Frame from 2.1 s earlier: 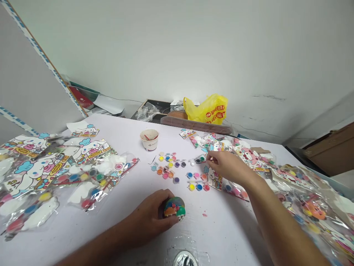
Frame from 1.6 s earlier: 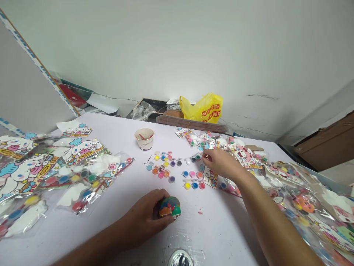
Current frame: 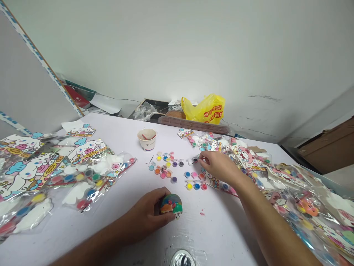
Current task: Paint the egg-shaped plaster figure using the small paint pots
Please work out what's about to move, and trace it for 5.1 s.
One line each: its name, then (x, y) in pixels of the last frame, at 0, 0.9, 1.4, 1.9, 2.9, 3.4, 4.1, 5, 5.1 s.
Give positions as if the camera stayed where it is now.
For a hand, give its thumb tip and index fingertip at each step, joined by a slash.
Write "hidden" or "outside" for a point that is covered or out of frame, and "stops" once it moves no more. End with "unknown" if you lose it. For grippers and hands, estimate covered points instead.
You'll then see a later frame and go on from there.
thin red paintbrush: (202, 158) (200, 160) (200, 159) (201, 159) (197, 201) (193, 206) stops
right hand: (202, 160)/(201, 164) (200, 160)/(199, 164) (200, 160)/(199, 164) (200, 160)/(199, 164) (194, 200)/(194, 207) (189, 206)/(189, 214) stops

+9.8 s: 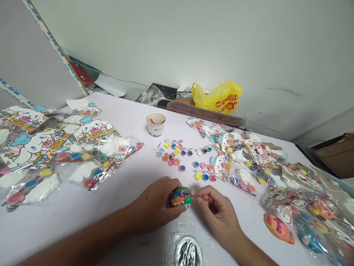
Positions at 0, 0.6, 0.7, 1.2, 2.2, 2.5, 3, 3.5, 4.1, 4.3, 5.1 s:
painted egg-shaped plaster figure: (181, 197) (180, 197) (180, 198) (181, 198) (180, 197) (180, 197) (180, 197) (180, 197) (179, 196) (179, 197) (182, 190)
thin red paintbrush: (200, 197) (201, 198) (201, 198) (201, 197) (201, 196) (202, 196) (205, 194) (205, 194) (204, 195) (204, 195) (211, 191)
left hand: (183, 207)/(179, 201) (183, 206)/(179, 201) (183, 206)/(179, 200) (183, 207)/(179, 201) (183, 206)/(179, 201) (183, 206)/(178, 202) (183, 204)/(177, 202) (183, 204)/(176, 202) (183, 204)/(175, 200) (185, 204)/(176, 202) (189, 199)/(182, 194)
right hand: (197, 197)/(198, 205) (197, 196)/(198, 205) (197, 196)/(197, 205) (197, 196)/(199, 206) (199, 195)/(199, 205) (202, 194)/(201, 204) (205, 193)/(204, 201) (204, 193)/(205, 202) (203, 192)/(205, 202) (203, 192)/(204, 202) (215, 189)/(212, 201)

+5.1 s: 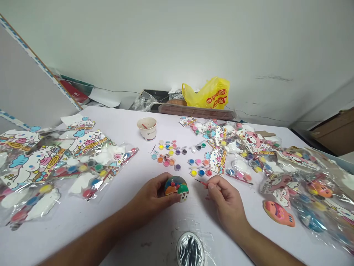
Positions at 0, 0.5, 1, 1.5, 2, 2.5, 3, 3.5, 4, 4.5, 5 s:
painted egg-shaped plaster figure: (176, 188) (178, 192) stops
thin red paintbrush: (206, 185) (201, 191) (199, 193) stops
left hand: (183, 195)/(178, 192) (184, 201)/(177, 199) (183, 203)/(176, 201) stops
right hand: (208, 182)/(208, 195) (199, 189)/(200, 197) (195, 193)/(197, 200) stops

